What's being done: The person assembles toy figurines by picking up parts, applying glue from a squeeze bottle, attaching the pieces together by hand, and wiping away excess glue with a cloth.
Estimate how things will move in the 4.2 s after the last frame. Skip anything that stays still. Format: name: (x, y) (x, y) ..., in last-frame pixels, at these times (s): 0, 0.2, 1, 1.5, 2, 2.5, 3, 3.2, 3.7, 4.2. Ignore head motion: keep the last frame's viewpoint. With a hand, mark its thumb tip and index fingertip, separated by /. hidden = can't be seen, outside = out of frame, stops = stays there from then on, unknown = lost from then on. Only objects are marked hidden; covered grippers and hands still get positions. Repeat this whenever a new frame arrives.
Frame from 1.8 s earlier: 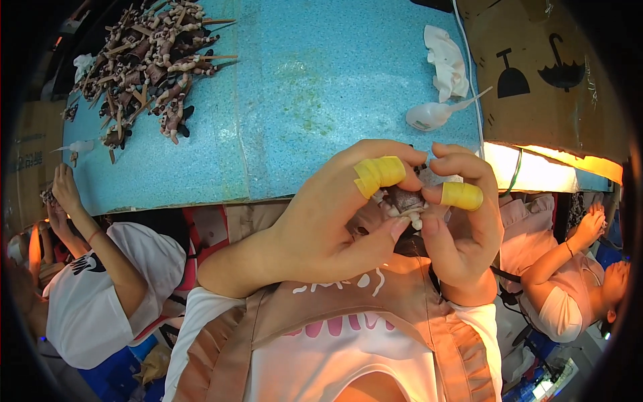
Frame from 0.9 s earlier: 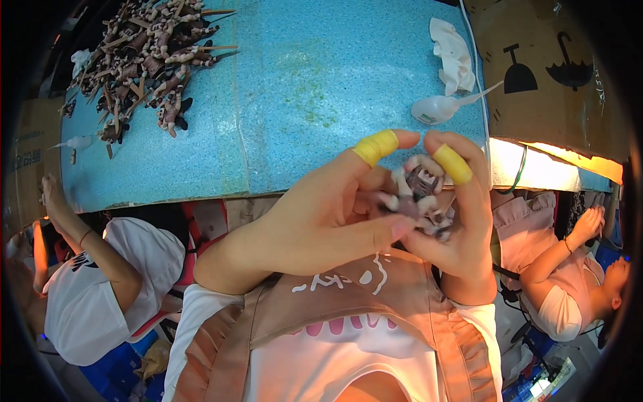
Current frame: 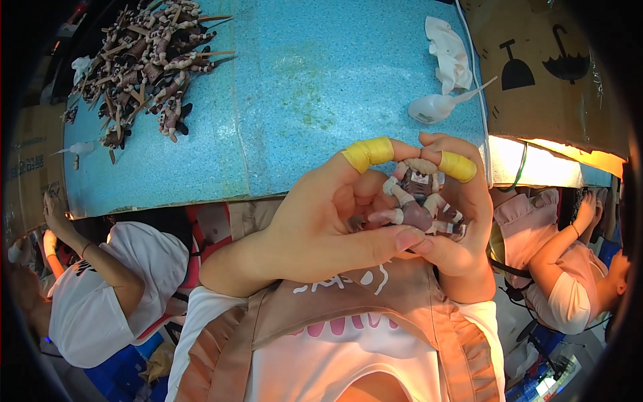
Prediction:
brown and beige toy figurine: (417, 199) (415, 200) (413, 198) (420, 198) (416, 187) outside outside hidden hidden hidden
brown and beige toy figurine: (173, 115) (173, 115) (173, 115) (173, 115) (173, 115) (173, 115) (173, 115) (181, 111) (200, 103) (301, 104)
translucent glue squeeze bottle: (433, 108) (433, 108) (433, 108) (433, 108) (433, 108) (433, 108) (433, 108) (441, 78) (453, 96) (467, 130)
crumpled white wiping cloth: (449, 55) (449, 55) (449, 55) (449, 55) (449, 55) (449, 55) (449, 55) (449, 55) (434, 40) (423, 78)
left hand: (406, 240)/(409, 148) (405, 241)/(405, 151) (404, 238)/(403, 150) (407, 245)/(410, 141) (406, 232)/(410, 140) outside outside (191, 49)/(178, 16) (209, 122)/(179, 96) (275, 115)/(308, 75)
right hand: (406, 242)/(431, 150) (401, 243)/(426, 154) (409, 244)/(424, 155) (411, 247)/(431, 145) (408, 246)/(429, 148) (431, 154)/(453, 127) (413, 136)/(434, 95) (428, 86)/(458, 58) (444, 91)/(456, 77) (467, 134)/(474, 95)

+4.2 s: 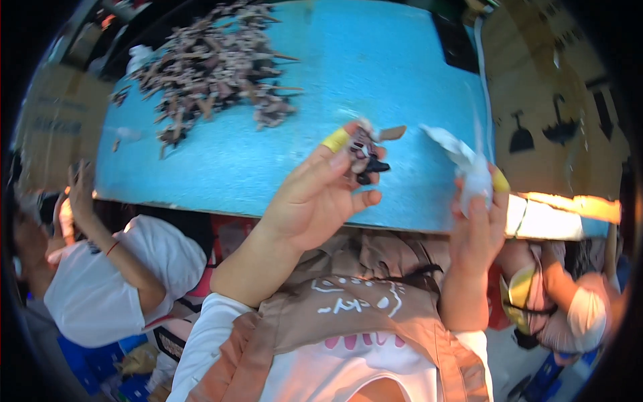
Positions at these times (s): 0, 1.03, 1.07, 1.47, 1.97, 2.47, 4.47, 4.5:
brown and beige toy figurine: (364, 154) (409, 199) (408, 199) (409, 198) (405, 194) (403, 195) (386, 179) (385, 180)
translucent glue squeeze bottle: (476, 187) (466, 288) (466, 288) (463, 289) (460, 285) (463, 283) (435, 161) (432, 158)
crumpled white wiping cloth: (450, 147) (470, 135) stops
left hand: (343, 158)/(367, 131) (407, 219)/(415, 184) (407, 219)/(415, 184) (406, 219)/(415, 182) (408, 215)/(412, 181) (402, 216)/(408, 182) (376, 193)/(371, 158) (372, 191)/(367, 156)
right hand: (477, 191)/(487, 159) (450, 313)/(482, 300) (450, 313)/(481, 300) (455, 315)/(475, 304) (456, 313)/(474, 302) (458, 313)/(478, 300) (431, 176)/(447, 158) (427, 170)/(445, 152)

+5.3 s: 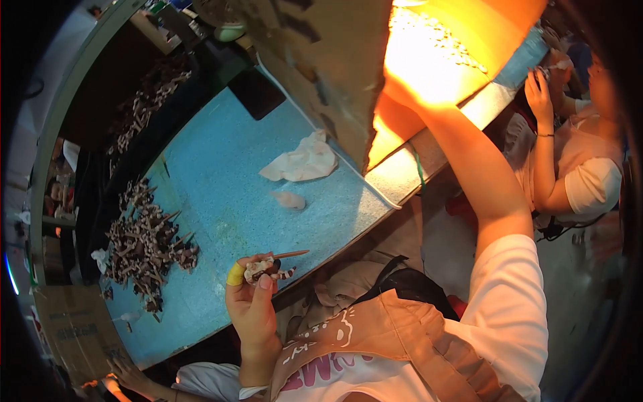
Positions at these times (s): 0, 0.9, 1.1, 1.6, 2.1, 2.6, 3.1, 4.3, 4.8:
brown and beige toy figurine: (263, 268) (298, 271) (296, 271) (293, 274) (299, 275) (298, 261) (302, 268) (304, 282) (297, 282)
small beige figurine part: hidden (307, 261) (306, 261) (307, 273) (306, 276) (290, 244) (294, 251) (296, 269) (288, 266)
left hand: (265, 278)/(251, 258) (309, 282)/(298, 259) (304, 282)/(297, 259) (297, 291)/(289, 264) (299, 278)/(289, 259) (296, 277)/(277, 233) (301, 288)/(288, 242) (308, 295)/(289, 264) (299, 301)/(284, 256)
right hand: (391, 82)/(395, 78) (316, 273)/(310, 262) (314, 273)/(309, 256) (319, 278)/(307, 271) (316, 267)/(308, 257) (310, 281)/(288, 232) (312, 287)/(297, 237) (315, 304)/(301, 261) (308, 307)/(296, 246)

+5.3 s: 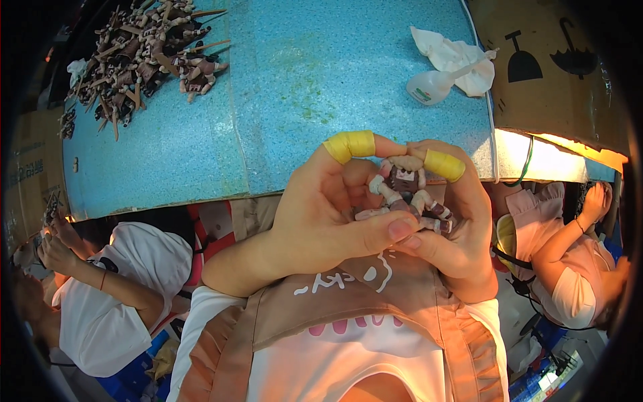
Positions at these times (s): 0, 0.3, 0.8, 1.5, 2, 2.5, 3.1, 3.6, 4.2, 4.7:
brown and beige toy figurine: (404, 192) (408, 193) (390, 190) outside hidden hidden hidden hidden hidden hidden
brown and beige toy figurine: (200, 74) (200, 74) (200, 74) (200, 74) (208, 91) (223, 123) (383, 126) (386, 139) (379, 140) (378, 138)
translucent glue squeeze bottle: (430, 86) (430, 86) (430, 86) (430, 86) (458, 120) (464, 115) (507, 199) (491, 255) (469, 259) (467, 258)
small beige figurine part: (406, 162) (404, 180) (380, 185) hidden hidden hidden hidden hidden hidden hidden
left hand: (404, 226)/(396, 143) (400, 222)/(397, 116) (388, 204)/(393, 120) unknown
right hand: (392, 252)/(415, 160) (397, 211)/(419, 164) (396, 202)/(400, 171) (397, 138)/(418, 89) (440, 133)/(449, 123) (458, 127)/(478, 95) (515, 229)/(507, 153) (475, 289)/(522, 250) (448, 282)/(483, 270) (449, 285)/(484, 275)

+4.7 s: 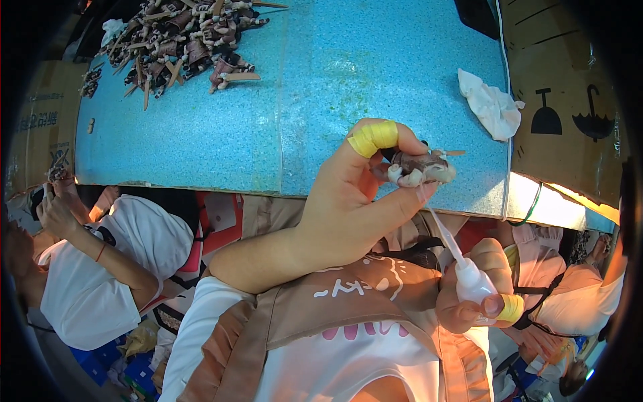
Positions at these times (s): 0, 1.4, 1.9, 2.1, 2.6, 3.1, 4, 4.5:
brown and beige toy figurine: (418, 169) (415, 171) (415, 167) (415, 166) (410, 161) (347, 151) (377, 171) (426, 207)
translucent glue squeeze bottle: (474, 284) (485, 280) (489, 272) (487, 277) (481, 268) (458, 140) (476, 135) (476, 135)
left hand: (420, 195)/(423, 149) (417, 196)/(421, 151) (424, 190)/(421, 146) (420, 189)/(419, 141) (416, 185)/(411, 134) (350, 158)/(342, 115) (387, 184)/(384, 143) (423, 224)/(435, 191)
right hand: (454, 306)/(485, 300) (473, 306)/(499, 294) (471, 295)/(495, 286) (467, 295)/(494, 291) (450, 285)/(484, 281) (438, 148)/(457, 128) (555, 183)/(561, 180) (467, 231)/(474, 218)

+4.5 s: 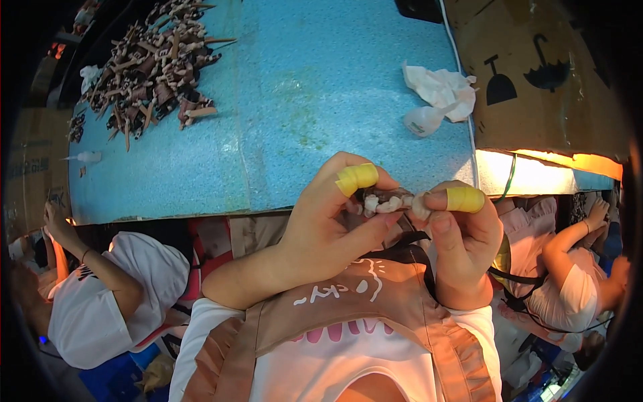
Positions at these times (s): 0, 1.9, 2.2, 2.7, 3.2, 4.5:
small beige figurine part: (420, 206) (393, 228) (386, 226) (396, 176) (389, 186) (376, 207)
left hand: (384, 219)/(387, 184) (377, 235)/(396, 197) (373, 222)/(391, 194) (384, 221)/(392, 162) (386, 241)/(382, 174) (379, 224)/(378, 138)
right hand: (427, 218)/(430, 203) (401, 228)/(407, 208) (395, 220)/(401, 204) (382, 235)/(408, 167) (381, 252)/(400, 178) (384, 219)/(392, 182)

